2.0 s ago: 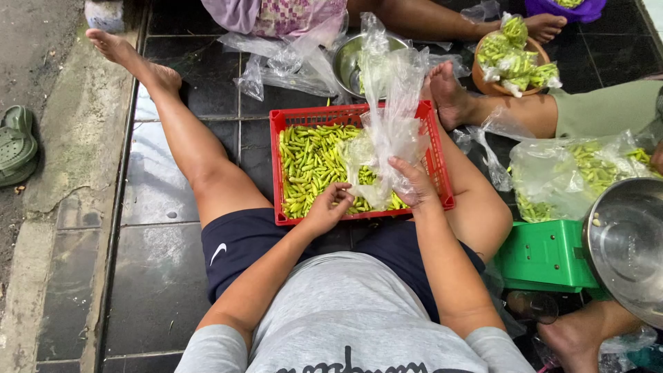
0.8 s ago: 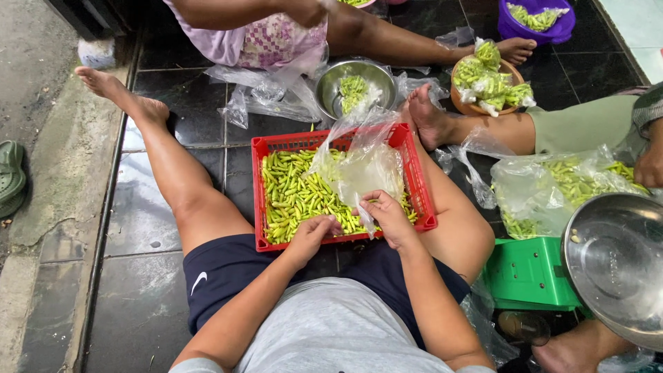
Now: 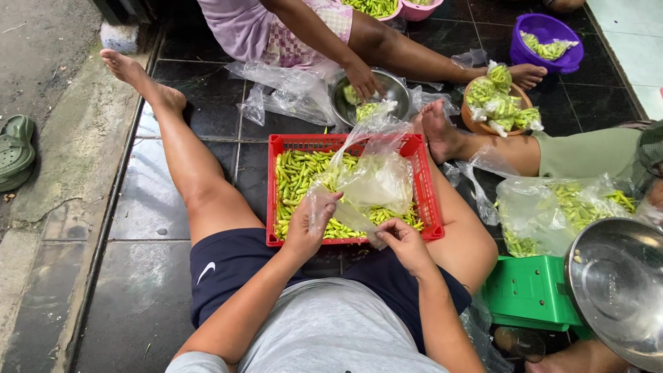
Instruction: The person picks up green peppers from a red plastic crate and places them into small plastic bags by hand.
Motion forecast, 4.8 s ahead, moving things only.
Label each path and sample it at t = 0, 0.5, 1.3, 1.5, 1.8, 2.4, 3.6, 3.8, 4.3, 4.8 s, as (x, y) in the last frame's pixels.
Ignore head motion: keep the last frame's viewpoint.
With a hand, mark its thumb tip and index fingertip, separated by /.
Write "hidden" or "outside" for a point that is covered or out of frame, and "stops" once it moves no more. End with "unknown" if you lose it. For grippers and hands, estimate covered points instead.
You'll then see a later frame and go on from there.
small clear plastic bag: (347, 212) (338, 190) (347, 197) (346, 227) (344, 227) (348, 231) stops
left hand: (335, 206)/(340, 195) (333, 205)/(330, 192) (353, 223)/(351, 226) (353, 230)/(345, 231) (351, 230)/(345, 233) (340, 223)/(341, 225) (342, 232)/(336, 226) (347, 241)/(340, 231) (339, 233)/(335, 222) (346, 243)/(342, 232)
right hand: (376, 232)/(377, 227) (366, 236)/(375, 219) (355, 234)/(377, 209) (355, 232)/(356, 234) (362, 225)/(361, 229) (349, 234)/(355, 227) (360, 226)/(363, 228) (364, 228)/(366, 222) (358, 234)/(358, 229) (351, 242)/(355, 223)

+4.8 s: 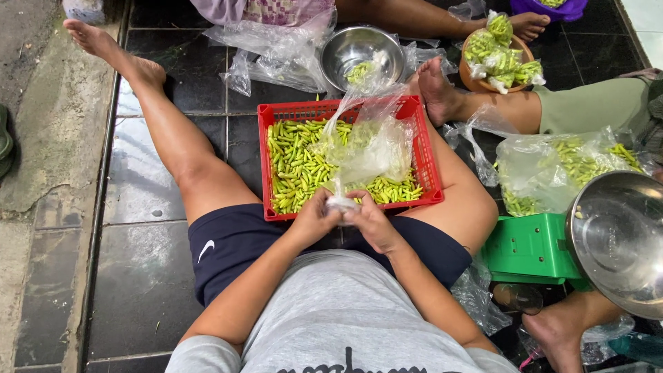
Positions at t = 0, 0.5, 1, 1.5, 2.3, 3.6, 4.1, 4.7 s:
small clear plastic bag: (341, 204) (342, 199) (333, 201) (294, 177) (297, 168) (311, 165) (310, 166) (297, 165)
handful of green peppers: hidden hidden hidden hidden hidden (316, 155) (308, 163) (296, 165)
left hand: (340, 215)/(336, 204) (334, 201)/(328, 196) (332, 223)/(335, 174) (308, 180)/(279, 159) (315, 168)/(274, 147) (323, 178)/(303, 152) (323, 175)/(301, 149) (310, 168)/(279, 148)
right hand: (345, 214)/(348, 194) (346, 203)/(352, 185) (333, 211)/(333, 192) (320, 187)/(329, 162) (291, 185)/(299, 169) (313, 152)/(310, 142) (316, 156)/(297, 151) (330, 203)/(316, 175)

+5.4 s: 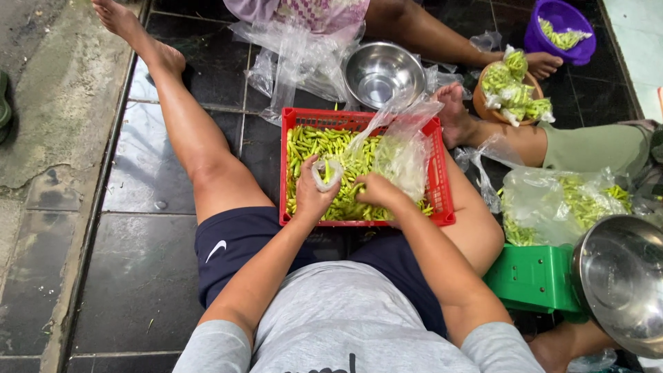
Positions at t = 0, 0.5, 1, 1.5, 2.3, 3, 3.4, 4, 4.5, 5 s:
small clear plastic bag: (326, 174) (333, 177) (332, 176) (333, 181) (336, 178) (334, 177) (332, 179) (333, 181) (337, 177) (345, 168)
handful of green peppers: (358, 190) (344, 172) (337, 174) (334, 183) hidden hidden hidden hidden hidden hidden
handful of green peppers: hidden hidden hidden hidden hidden (366, 173) (341, 174) hidden hidden hidden
left hand: (338, 183)/(315, 155) (345, 190)/(327, 159) (345, 191)/(325, 156) (347, 190)/(327, 156) (350, 189)/(332, 163) (347, 186)/(332, 166) (347, 190)/(334, 167) (350, 192)/(336, 165) (348, 183)/(313, 150) (352, 188)/(342, 173)
right hand: (357, 201)/(354, 189) (355, 174)/(345, 166) (346, 175)/(337, 167) (342, 185)/(332, 180) (338, 215)/(338, 198) (358, 185)/(358, 172) (339, 184)/(335, 167) (336, 186)/(334, 188) (346, 170)/(348, 167) (366, 157)/(369, 136)

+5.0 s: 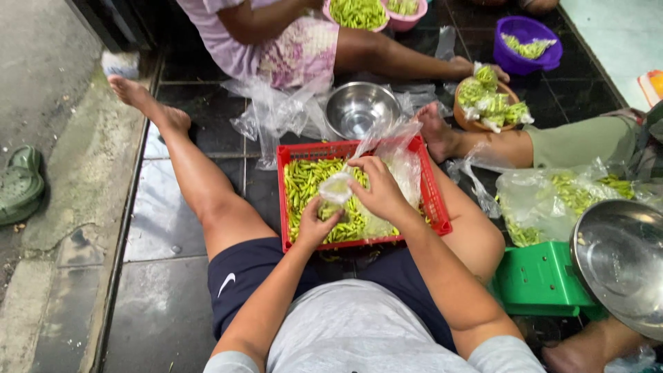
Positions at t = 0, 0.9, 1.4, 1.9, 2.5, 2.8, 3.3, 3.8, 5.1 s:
small clear plastic bag: (334, 195) (355, 207) (364, 220) (332, 213) (359, 255) (361, 259) (346, 267) (352, 272) (352, 229)
left hand: (345, 213)/(334, 201) (357, 226)/(346, 207) (342, 217)/(368, 240) (309, 211)/(326, 223) (352, 283)/(354, 261) (353, 266)/(336, 223) (338, 250)/(324, 218) (357, 268)/(360, 252) (351, 204)/(349, 191)
right hand: (349, 183)/(349, 163) (346, 222)/(365, 202) (339, 216)/(340, 227) (373, 223)/(358, 225) (350, 245)/(352, 248) (354, 248)/(345, 249) (358, 262)/(350, 247) (349, 261)/(353, 253) (399, 231)/(389, 214)

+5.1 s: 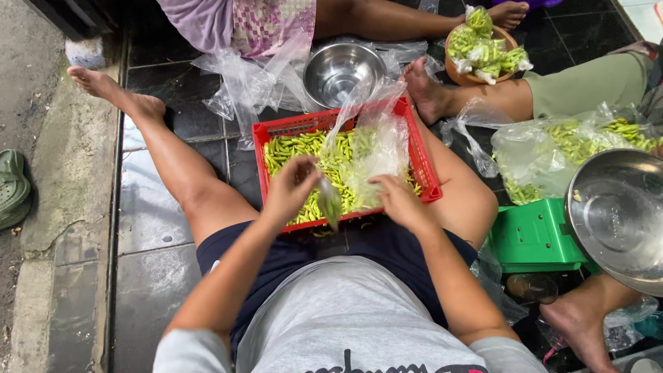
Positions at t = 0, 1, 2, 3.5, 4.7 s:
small clear plastic bag: (328, 201) (332, 87) stops
small clear plastic bag: hidden (346, 191) (338, 197) (336, 201) (326, 199)
left hand: (322, 176)/(319, 163) (323, 182)/(334, 172) (333, 203)/(322, 200) (327, 206)/(328, 203) (326, 210)/(323, 209)
right hand: (381, 198)/(369, 182) (387, 177)/(385, 169) (345, 191)/(335, 185) (349, 198)/(348, 203) (336, 212)/(332, 210)

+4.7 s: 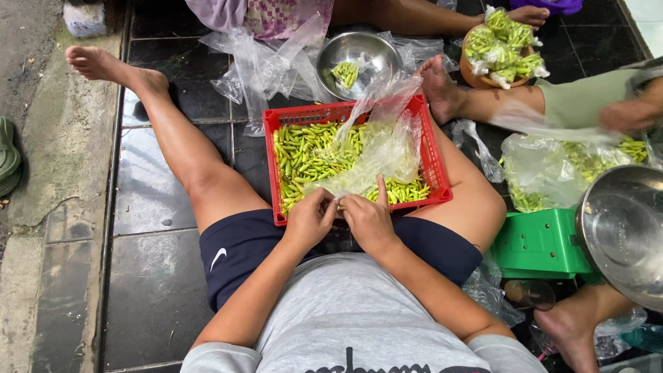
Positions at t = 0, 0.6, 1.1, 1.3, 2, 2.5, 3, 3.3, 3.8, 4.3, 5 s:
bunch of clear plastic bags: (390, 145) (390, 145) (384, 133) (391, 146) (388, 134) (385, 137) (372, 148) stops
small clear plastic bag: (337, 193) (286, 179) (283, 179) (284, 180) (289, 184) (287, 183) (286, 185) (287, 186) (291, 187) (314, 178) (320, 185)
handful of green peppers: hidden hidden hidden hidden hidden hidden hidden hidden hidden (356, 177) (318, 180)
left hand: (336, 204)/(333, 203) (304, 176)/(281, 160) (302, 176)/(278, 162) (302, 177)/(275, 162) (306, 182)/(279, 166) (306, 179)/(280, 164) (303, 180)/(276, 166) (305, 181)/(278, 166) (308, 183)/(283, 165) (327, 186)/(307, 162) (333, 193)/(313, 168)
right hand: (345, 207)/(342, 205) (332, 196)/(317, 173) (379, 158)/(375, 138) (336, 164)/(339, 153) (377, 170)/(376, 152) (370, 160)/(368, 152) (287, 221)/(286, 196) (298, 222)/(295, 199) (327, 214)/(318, 202) (359, 190)/(350, 180) (323, 192)/(306, 171)

